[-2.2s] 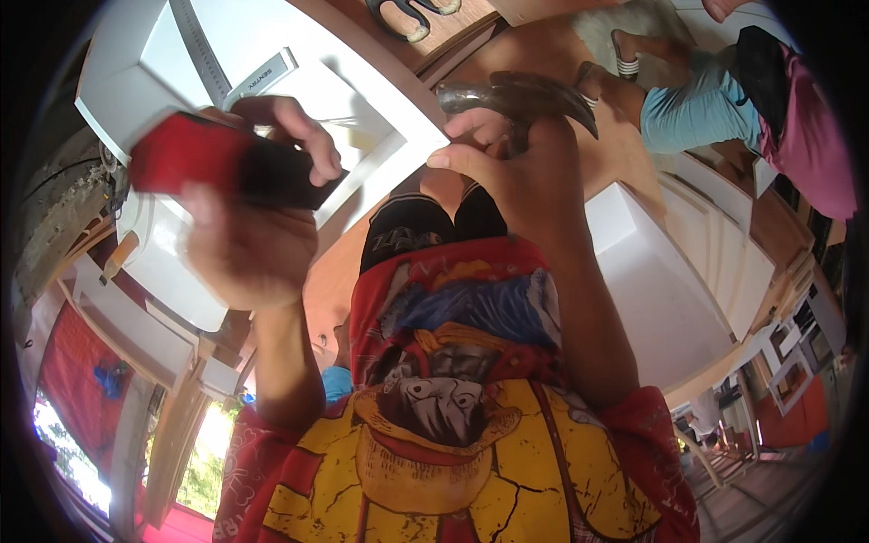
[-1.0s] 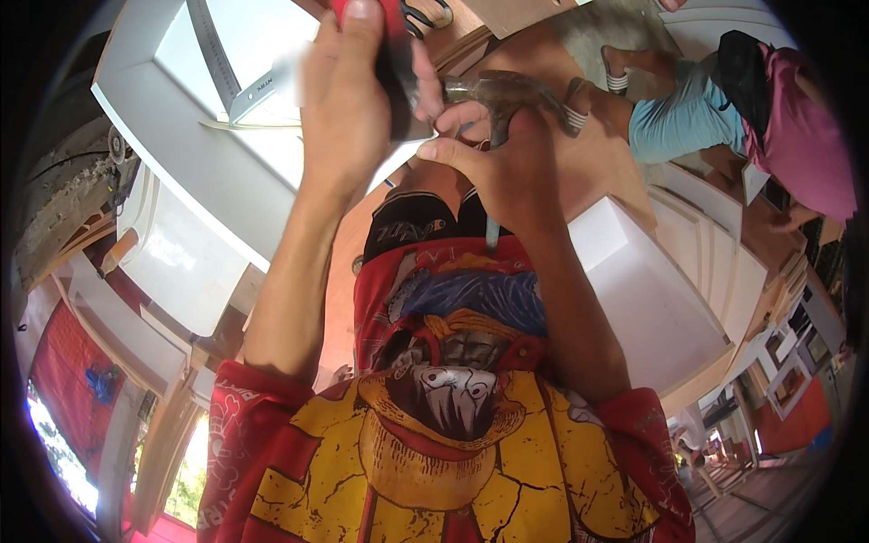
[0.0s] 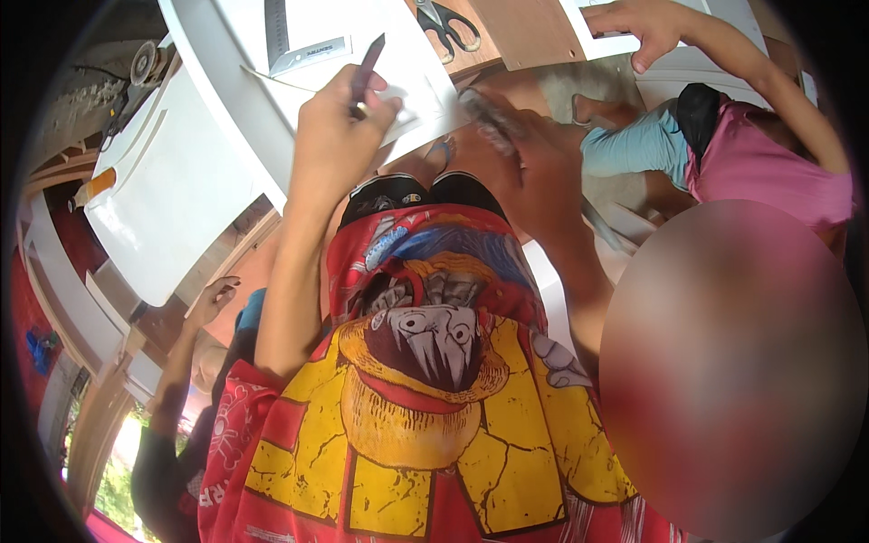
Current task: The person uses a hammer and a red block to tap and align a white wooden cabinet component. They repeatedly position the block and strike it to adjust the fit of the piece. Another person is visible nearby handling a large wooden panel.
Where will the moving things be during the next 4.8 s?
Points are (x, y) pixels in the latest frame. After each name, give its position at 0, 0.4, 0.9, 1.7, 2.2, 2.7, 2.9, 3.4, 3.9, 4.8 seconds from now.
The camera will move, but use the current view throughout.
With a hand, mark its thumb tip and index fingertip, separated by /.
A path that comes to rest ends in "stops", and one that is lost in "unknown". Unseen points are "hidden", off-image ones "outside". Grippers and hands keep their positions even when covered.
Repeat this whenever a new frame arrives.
metal claw hammer: (502, 133) (542, 124) (525, 121) (511, 100) (500, 102) (497, 143) (505, 146) (431, 123) (450, 42) outside
flat red and black block: (367, 75) (437, 94) (463, 116) (460, 125) (432, 120) (344, 120) (368, 104) (347, 84) (347, 101) (403, 96)
left hand: (397, 100)/(381, 91) (451, 111)/(427, 112) (441, 131)/(449, 99) (437, 137)/(446, 108) (416, 133)/(432, 93) (357, 138)/(342, 103) (381, 123)/(359, 105) (367, 89)/(365, 85) (351, 110)/(352, 85) (385, 112)/(376, 103)
right hand: (493, 138)/(483, 96) (523, 124)/(520, 102) (513, 117)/(508, 109) (612, 52)/(559, 24) (489, 96)/(485, 79) (488, 146)/(484, 136) (492, 156)/(487, 134) (441, 139)/(418, 120) (446, 51)/(436, 27) outside

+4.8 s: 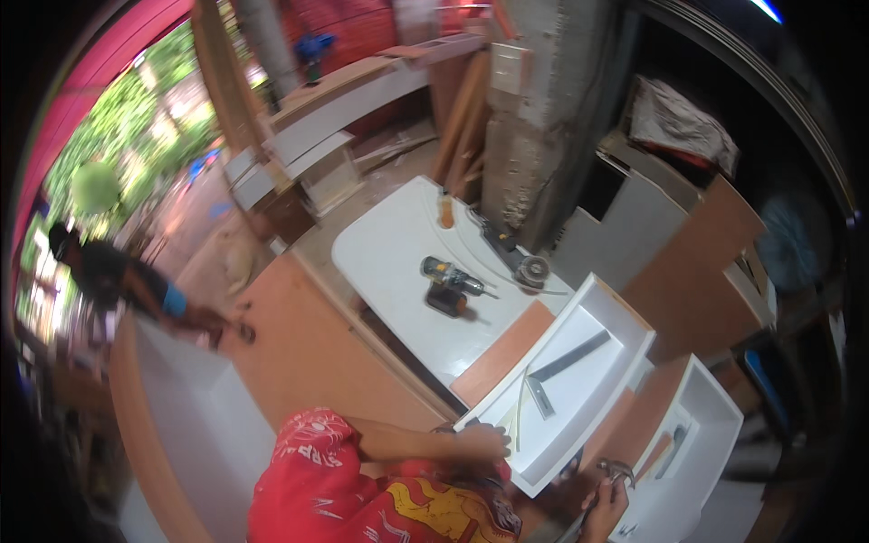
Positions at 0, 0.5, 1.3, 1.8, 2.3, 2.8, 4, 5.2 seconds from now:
metal claw hammer: (607, 482) (620, 436) (600, 425) (627, 440) (585, 471) (630, 439) (646, 488) (659, 466)
flat red and black block: (502, 468) (456, 415) (382, 396) (404, 431) (416, 443) (446, 440) (427, 452) (402, 449)
left hand: (490, 463)/(494, 455) (452, 419)/(455, 412) (411, 400)/(403, 408) (434, 430)/(435, 426) (440, 441)/(444, 436) (468, 449)/(442, 426) (427, 444)/(441, 436) (434, 444)/(427, 444)
right hand: (603, 480)/(603, 476) (614, 433)/(610, 430) (595, 429)/(590, 430) (623, 449)/(618, 444) (579, 480)/(580, 466) (621, 448)/(627, 434) (644, 497)/(650, 483) (660, 471)/(664, 459)

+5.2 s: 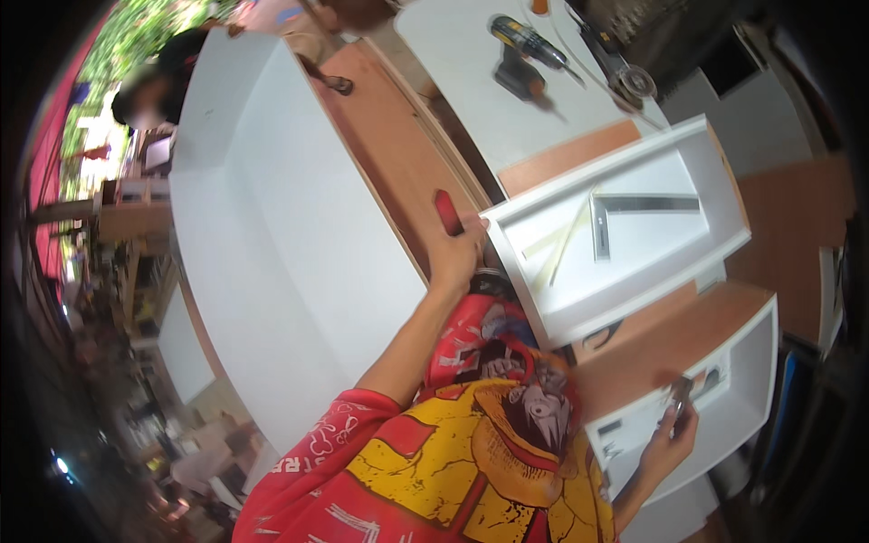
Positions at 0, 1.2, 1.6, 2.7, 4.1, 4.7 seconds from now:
metal claw hammer: (678, 403) (695, 367) (692, 364) (665, 333) (639, 312) (634, 324)
flat red and black block: (448, 213) (333, 282) (323, 291) (300, 309) (226, 352) (218, 351)
large plywood cabinet panel with white interior: (285, 251) (293, 244) (297, 251) (297, 272) (263, 292) (261, 292)
left hand: (487, 221)/(478, 219) (354, 298)/(341, 295) (342, 306)/(331, 302) (319, 325)/(306, 317) (241, 357)/(229, 361) (229, 357)/(219, 359)
right hand: (676, 408)/(684, 399) (686, 370)/(687, 368) (684, 364)/(684, 363) (653, 332)/(656, 331) (630, 316)/(632, 314) (618, 325)/(623, 321)

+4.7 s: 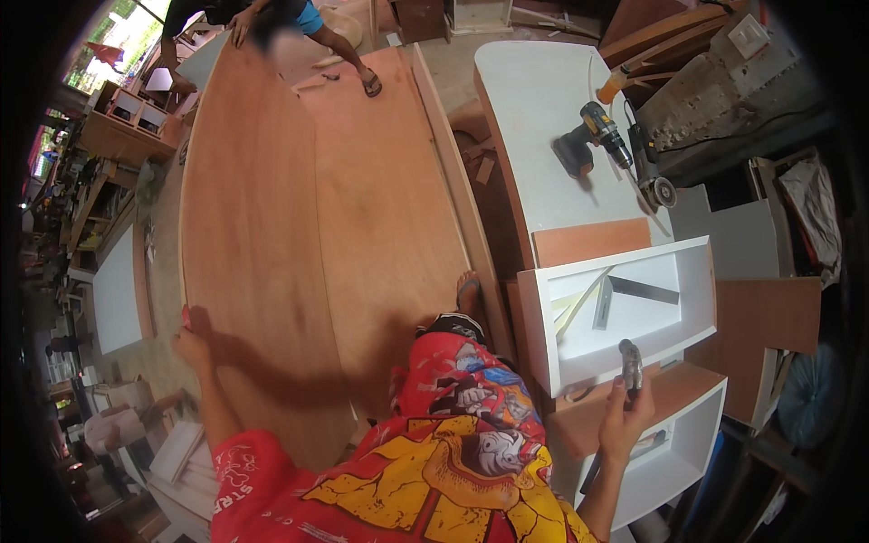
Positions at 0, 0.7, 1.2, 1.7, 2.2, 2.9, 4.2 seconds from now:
metal claw hammer: (631, 380) (615, 397) (609, 385) (608, 393) (597, 384) (589, 381) (619, 305)
flat red and black block: (186, 320) (334, 310) (381, 290) (482, 249) (535, 236) (544, 239) (563, 247)
large plywood cabinet panel with white interior: (251, 271) (269, 245) stops
left hand: (197, 331)/(185, 330) (348, 313)/(339, 313) (408, 330)/(402, 331) (491, 236)/(495, 224) (532, 207)/(543, 237) (544, 214)/(552, 241) (574, 226)/(571, 253)
right hand: (620, 380)/(622, 377) (607, 397)/(606, 393) (600, 383)/(601, 371) (601, 397)/(605, 383) (587, 384)/(590, 385) (581, 381)/(584, 382) (596, 302)/(604, 299)

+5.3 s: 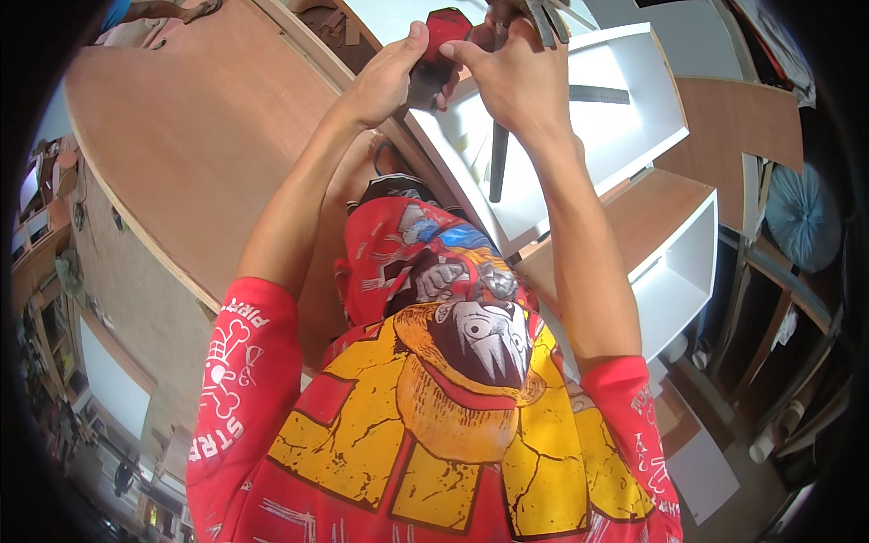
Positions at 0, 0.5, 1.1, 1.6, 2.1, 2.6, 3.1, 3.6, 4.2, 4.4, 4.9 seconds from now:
metal claw hammer: (516, 34) (517, 32) (514, 47) (613, 98) (652, 125) (645, 127) (639, 124) (624, 111) (594, 98) (591, 100) (580, 97)
flat red and black block: (437, 54) (441, 54) (433, 61) (433, 66) (449, 75) (431, 66) stops
left hand: (413, 21)/(454, 69) (418, 21)/(458, 67) (412, 26)/(452, 66) (413, 30)/(448, 72) (437, 44)/(458, 83) (415, 27)/(446, 70) (412, 37)/(444, 77) (405, 39)/(446, 83) (412, 35)/(451, 81) (411, 35)/(450, 81) (416, 42)/(453, 84)
right hand: (452, 44)/outside (456, 39)/outside (476, 45)/(484, 2) (569, 67)/(575, 61) (613, 98)/(600, 102) (605, 97)/(587, 103) (606, 93)/(616, 111) (590, 94)/(591, 91) (572, 89)/(556, 88) (571, 90)/(558, 88) (555, 94)/(547, 94)

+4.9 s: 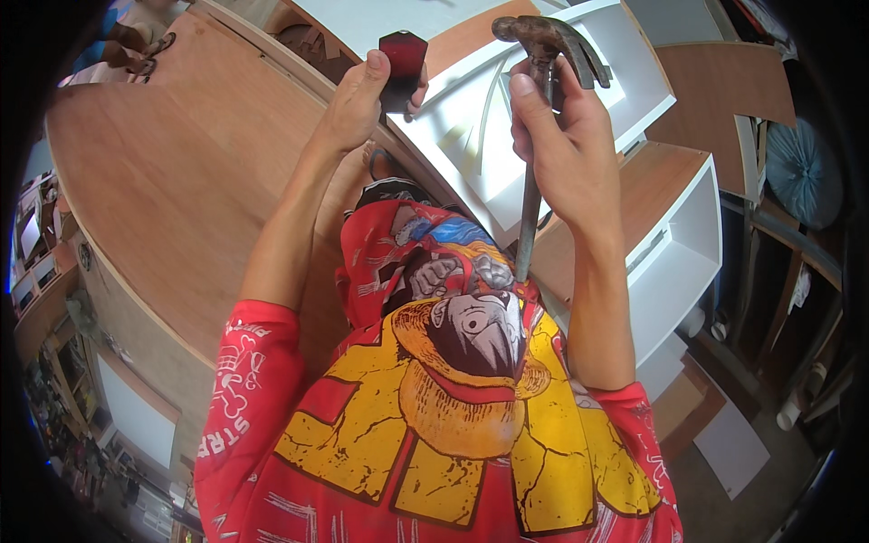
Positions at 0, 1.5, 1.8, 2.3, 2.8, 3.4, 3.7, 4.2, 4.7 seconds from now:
metal claw hammer: (542, 76) (531, 72) (509, 37) (448, 20) (424, 40) (443, 21) (507, 24) (479, 16) (564, 115)
flat red and black block: (401, 72) (391, 75) (389, 80) (395, 88) (389, 96) (390, 94) (393, 99) (385, 106) (316, 91)
left hand: (374, 49)/(422, 83) (361, 55)/(415, 87) (358, 64)/(412, 91) (363, 73)/(415, 98) (362, 80)/(414, 98) (367, 85)/(414, 102) (367, 91)/(416, 105) (364, 99)/(410, 115) (334, 87)/(343, 95)
right hand: (515, 77)/(510, 78) (517, 74)/(496, 78) (506, 65)/(499, 31) (466, 62)/(466, 38) (458, 90)/(447, 54) (461, 84)/(431, 27) (490, 84)/(480, 40) (494, 71)/(493, 37) (564, 133)/(566, 108)

